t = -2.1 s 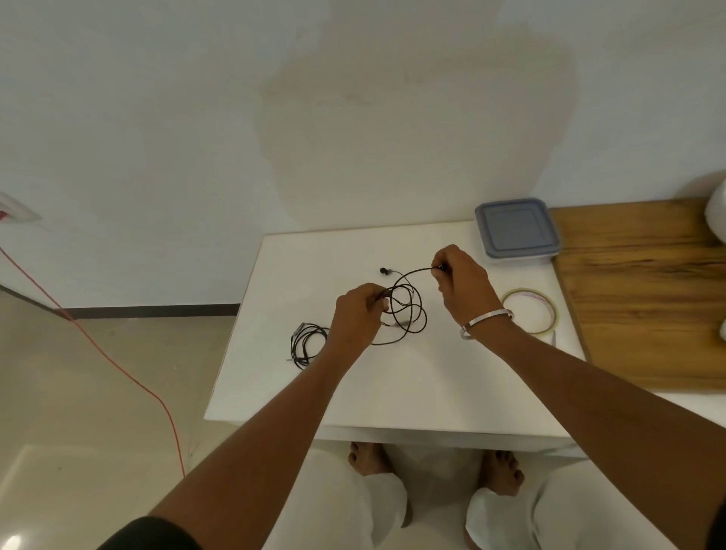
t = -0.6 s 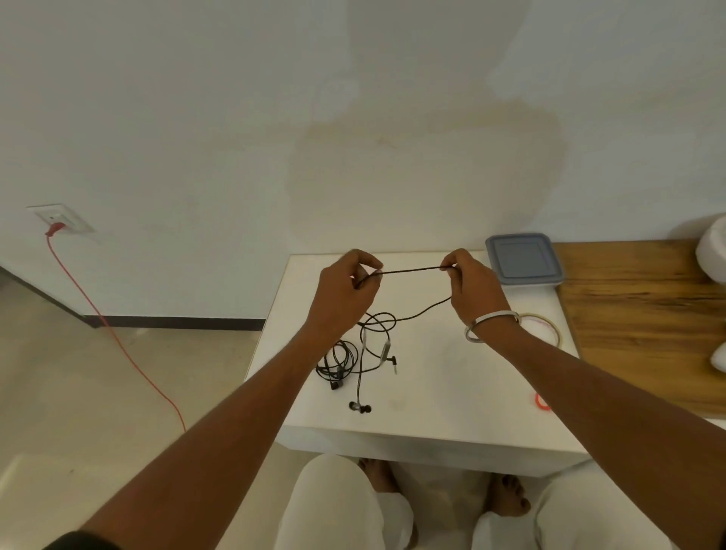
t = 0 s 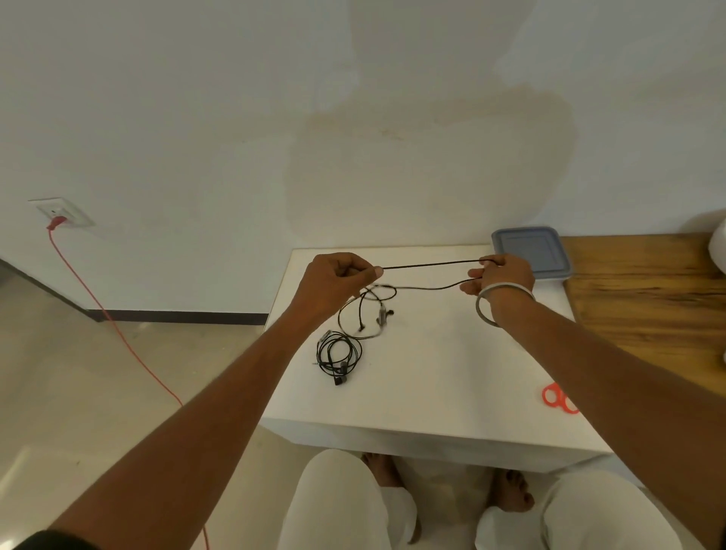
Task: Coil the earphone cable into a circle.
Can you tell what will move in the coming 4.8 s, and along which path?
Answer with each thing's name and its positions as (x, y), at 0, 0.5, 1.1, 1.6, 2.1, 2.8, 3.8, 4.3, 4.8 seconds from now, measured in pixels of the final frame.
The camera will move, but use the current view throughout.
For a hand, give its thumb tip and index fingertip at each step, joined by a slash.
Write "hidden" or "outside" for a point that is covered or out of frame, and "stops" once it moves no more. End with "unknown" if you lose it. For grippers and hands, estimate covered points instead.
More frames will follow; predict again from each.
black wired earphones: (388, 290) (387, 297) (427, 301) (427, 296) (402, 321) (405, 324) (411, 315) (430, 344) (453, 328)
left hand: (382, 270)/(374, 277) (349, 277)/(345, 272) (298, 248)/(306, 260) (337, 274)/(347, 270) (357, 282)/(366, 274) (370, 302)/(367, 281) (395, 301)/(400, 298) (412, 375)/(415, 377) (453, 404)/(461, 405)
right hand: (485, 272)/(479, 265) (468, 286)/(469, 277) (494, 297)/(500, 302) (449, 310)/(435, 290) (375, 320)/(360, 338) (393, 304)/(386, 318) (412, 319)/(408, 325) (474, 354)/(467, 340) (501, 334)/(499, 327)

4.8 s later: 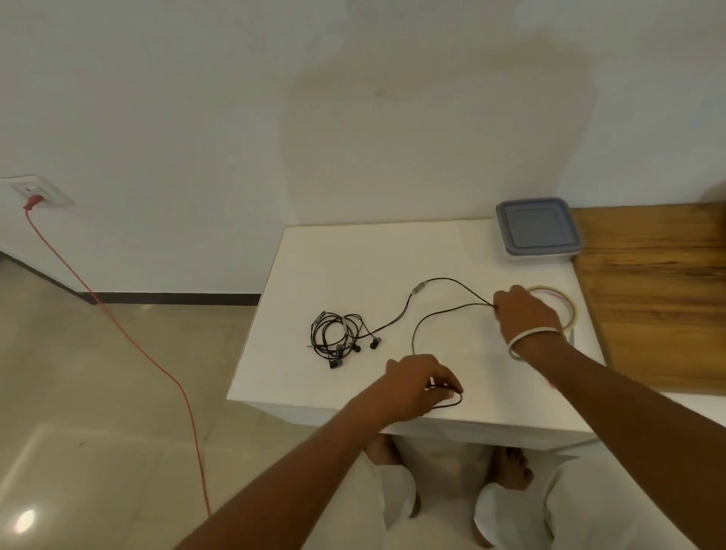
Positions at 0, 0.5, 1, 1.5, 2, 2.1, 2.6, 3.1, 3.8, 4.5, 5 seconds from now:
black wired earphones: (454, 308) (423, 324) (435, 315) (427, 301) (425, 286) (421, 283) (408, 303) (414, 299) (416, 304) (418, 314) (413, 321)
left hand: (453, 388)/(461, 388) (476, 375)/(472, 366) (478, 405)/(483, 391) (398, 298)/(397, 280) (392, 222)/(405, 221) (386, 214)/(398, 213) (356, 230)/(364, 232) (398, 292)/(407, 284) (410, 303)/(421, 316) (393, 328)/(404, 332) (400, 314)/(405, 310)
right hand: (505, 314)/(502, 307) (408, 292)/(395, 288) (430, 296)/(431, 284) (433, 234)/(434, 238) (421, 207)/(433, 208) (413, 208)/(413, 225) (386, 284)/(380, 301) (397, 251)/(387, 262) (416, 241)/(392, 250) (429, 296)/(414, 307) (414, 324)/(435, 341)

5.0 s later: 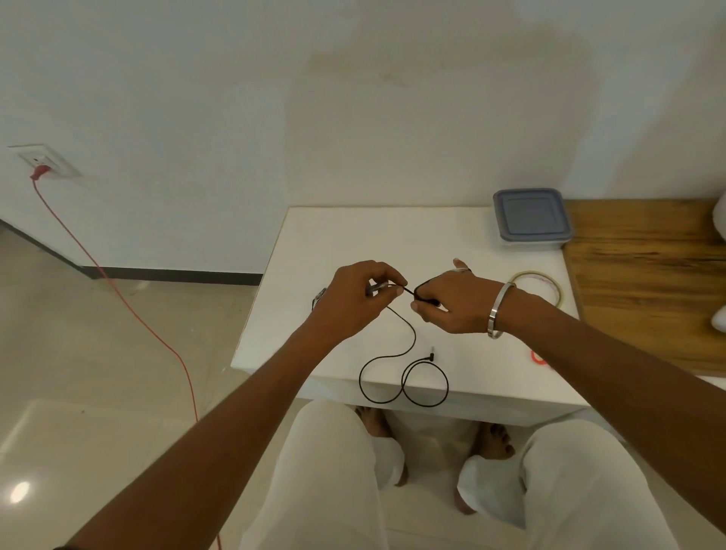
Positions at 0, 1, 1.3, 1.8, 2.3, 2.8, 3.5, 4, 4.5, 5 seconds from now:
black wired earphones: (411, 295) (412, 279) (415, 270) (430, 290) (424, 282) (411, 299) (416, 272) (419, 274) (430, 283) (411, 310)
left hand: (399, 287)/(403, 284) (393, 291)/(410, 297) (406, 299)/(418, 309) (412, 302)/(424, 308) (405, 299)/(407, 303) (397, 276)/(406, 277) (412, 309)/(429, 316) (409, 315)/(421, 323) (394, 304)/(399, 310) (387, 275)/(394, 280)
right hand: (411, 298)/(430, 314) (409, 233)/(393, 255) (411, 226)/(396, 244) (422, 239)/(401, 249) (409, 295)/(422, 308) (398, 296)/(407, 329) (419, 227)/(403, 250) (400, 269)/(396, 292) (408, 314)/(428, 317) (390, 299)/(398, 334)

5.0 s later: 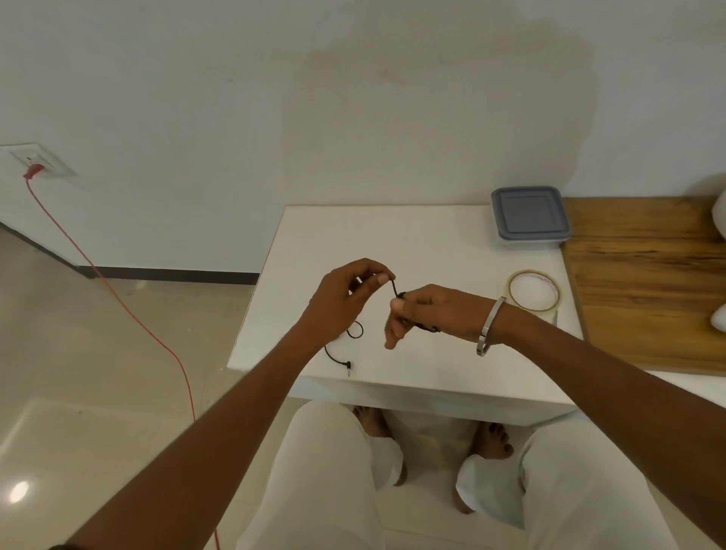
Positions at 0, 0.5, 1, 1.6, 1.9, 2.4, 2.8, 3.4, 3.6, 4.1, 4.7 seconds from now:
black wired earphones: (408, 311) (407, 286) (420, 252) (433, 283) (425, 304) (401, 319) (407, 279) (416, 271) (412, 281) (401, 311) (402, 318)
left hand: (384, 275)/(391, 280) (387, 300)/(396, 304) (412, 316)/(425, 324) (392, 311)/(403, 320) (383, 297)/(387, 298) (375, 288)/(395, 301) (402, 316)/(415, 321) (397, 328)/(413, 319) (388, 325)/(392, 312) (380, 326)/(391, 323) (383, 323)/(390, 328)
right hand: (387, 299)/(396, 336) (399, 241)/(392, 274) (401, 248)/(390, 274) (412, 315)/(431, 319) (405, 325)/(424, 343) (378, 281)/(380, 320) (406, 234)/(394, 265) (398, 272)/(390, 296) (393, 289)/(397, 309) (382, 333)/(398, 342) (379, 353)/(380, 352)

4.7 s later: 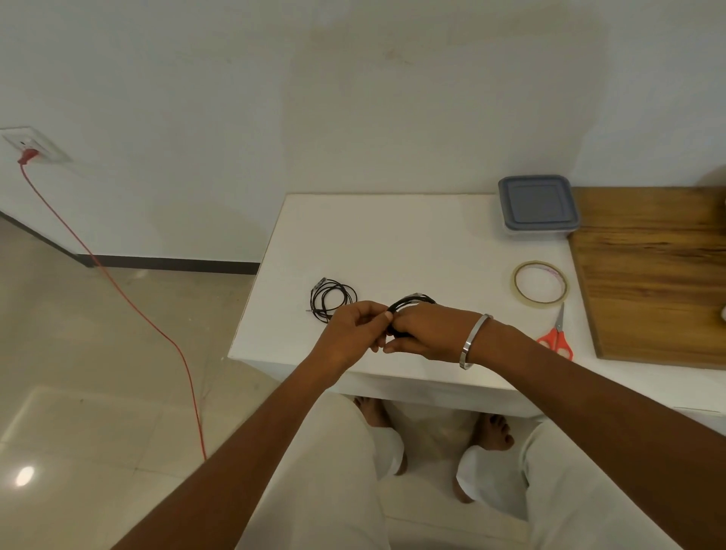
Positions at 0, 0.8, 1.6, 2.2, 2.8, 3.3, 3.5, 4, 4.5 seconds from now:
black wired earphones: (406, 310) (394, 307) (401, 312) (404, 306) (414, 276) (406, 272) stops
left hand: (386, 314)/(393, 319) (376, 295)/(384, 300) (381, 294)/(385, 300) (380, 295)/(388, 296) (392, 269)/(396, 266) (388, 264)/(392, 266) (385, 267)/(387, 262) (390, 278)/(396, 275) (392, 276)/(401, 271)
right hand: (382, 345)/(383, 343) (402, 291)/(400, 288) (404, 296)/(391, 292) (415, 299)/(409, 285) (429, 270)/(427, 265) (417, 268)/(418, 255) (415, 262)/(417, 255) (409, 257)/(410, 256) (408, 261)/(406, 259)

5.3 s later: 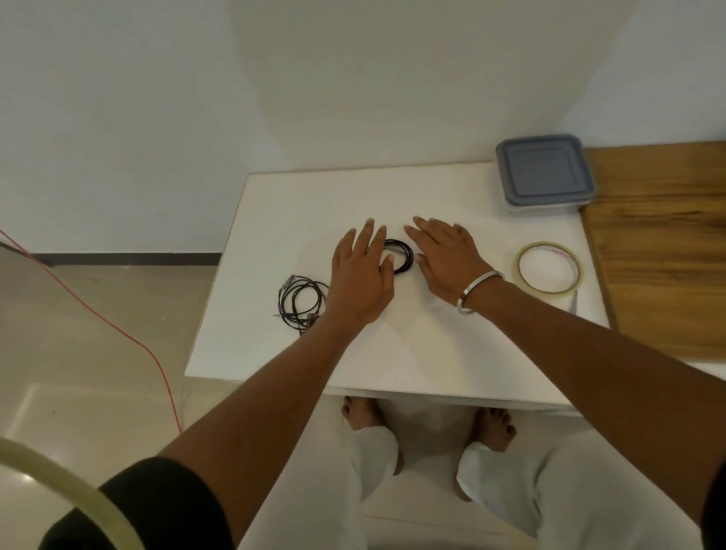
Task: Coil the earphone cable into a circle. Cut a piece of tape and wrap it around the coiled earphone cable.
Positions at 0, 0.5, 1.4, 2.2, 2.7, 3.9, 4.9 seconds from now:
roll of clear tape: (548, 269) (547, 270) (544, 272) (512, 268) (454, 290) (450, 325) (457, 364)
left hand: (389, 258)/(382, 230) (478, 272)/(478, 241) (521, 260)/(516, 251) (485, 241)/(492, 235) (439, 264)/(434, 262) (470, 286)/(465, 294) (481, 330)/(474, 306)
right hand: (423, 254)/(413, 224) (522, 268)/(516, 239) (571, 264)/(573, 250) (544, 231)/(529, 234) (475, 267)/(470, 253) (466, 281)/(464, 282) (471, 292)/(466, 295)

